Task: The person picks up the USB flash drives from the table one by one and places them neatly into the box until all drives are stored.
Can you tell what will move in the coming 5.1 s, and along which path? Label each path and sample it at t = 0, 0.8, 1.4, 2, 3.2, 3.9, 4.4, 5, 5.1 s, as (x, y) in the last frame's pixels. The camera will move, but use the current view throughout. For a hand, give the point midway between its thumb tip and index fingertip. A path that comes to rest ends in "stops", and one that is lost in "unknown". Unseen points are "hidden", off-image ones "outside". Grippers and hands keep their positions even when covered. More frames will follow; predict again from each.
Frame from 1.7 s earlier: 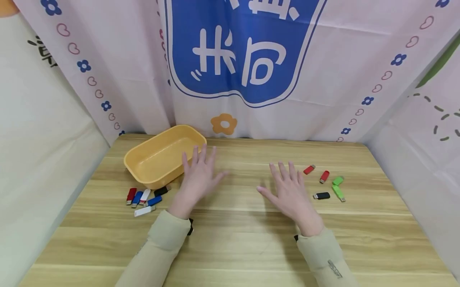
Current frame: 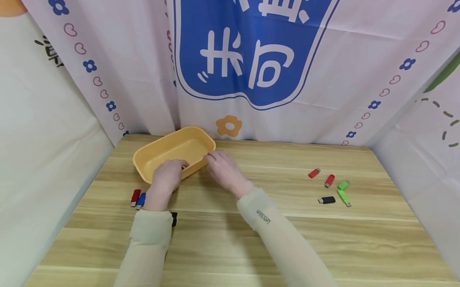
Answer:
yellow plastic box: (175, 154) (199, 155) (216, 157) (233, 162) (262, 173) stops
left hand: (178, 166) (190, 173) (204, 173) (232, 190) (245, 208) (244, 206) (240, 192) (191, 194) (183, 196)
right hand: (201, 162) (218, 171) (237, 177) (252, 186) (263, 207) stops

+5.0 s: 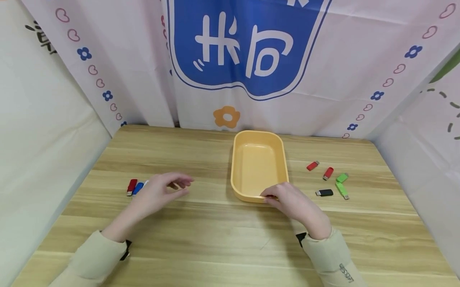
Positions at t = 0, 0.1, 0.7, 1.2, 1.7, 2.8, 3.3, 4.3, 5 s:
white USB flash drive: (144, 202) (144, 202) (144, 202) (146, 202) (149, 202) (197, 183) (214, 179) (245, 174) (254, 177)
left hand: (185, 186) (177, 187) (138, 201) (137, 203) (140, 203) (185, 185) (202, 181) (232, 175) (242, 176)
right hand: (257, 201) (257, 201) (256, 200) (260, 198) (262, 199) (269, 197) stops

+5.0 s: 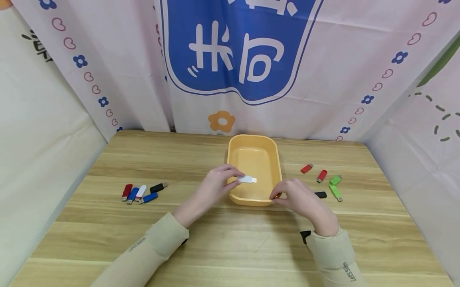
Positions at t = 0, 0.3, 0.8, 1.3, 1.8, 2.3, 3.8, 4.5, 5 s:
white USB flash drive: (247, 179) (247, 181) (246, 183) (246, 188) (246, 189) stops
left hand: (236, 180) (237, 180) (237, 183) (238, 186) (236, 187) (233, 184) (234, 183) (234, 182) (243, 185)

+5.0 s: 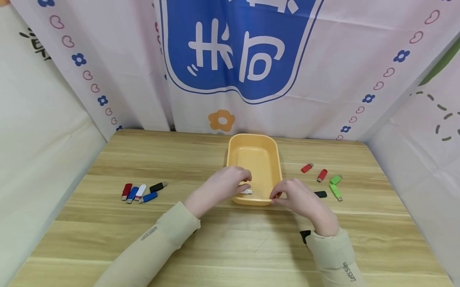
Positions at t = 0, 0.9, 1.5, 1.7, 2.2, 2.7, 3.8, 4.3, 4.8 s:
black USB flash drive: (158, 187) (158, 187) (158, 187) (158, 187) (158, 187) (158, 187) (169, 177) (185, 174) (204, 172)
left hand: (243, 185) (198, 180) (157, 178) (154, 181) (152, 188) (152, 187) (163, 178) (177, 174) (197, 173)

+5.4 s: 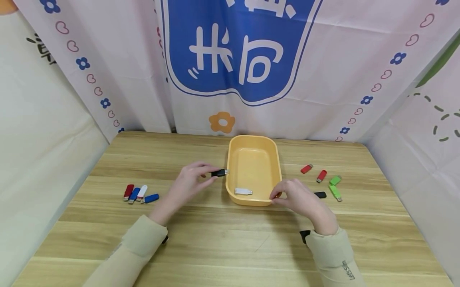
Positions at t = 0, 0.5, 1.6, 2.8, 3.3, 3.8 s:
black USB flash drive: (220, 173) (233, 174) (245, 179) (245, 183) stops
left hand: (213, 174) (226, 175) (239, 180) (232, 180) stops

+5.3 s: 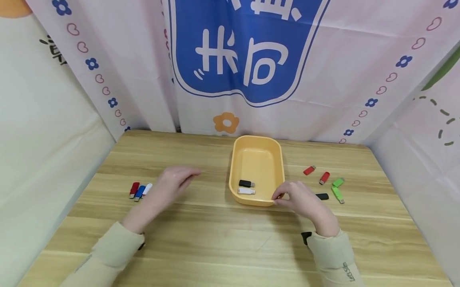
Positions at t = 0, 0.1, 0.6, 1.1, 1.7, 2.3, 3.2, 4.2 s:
dark red USB flash drive: (134, 190) (134, 190) (134, 190) (134, 191) (135, 191) (139, 188) (165, 179) (210, 169)
left hand: (192, 175) (178, 174) (132, 182) (133, 185) (132, 186) (134, 186) (156, 178) (199, 168)

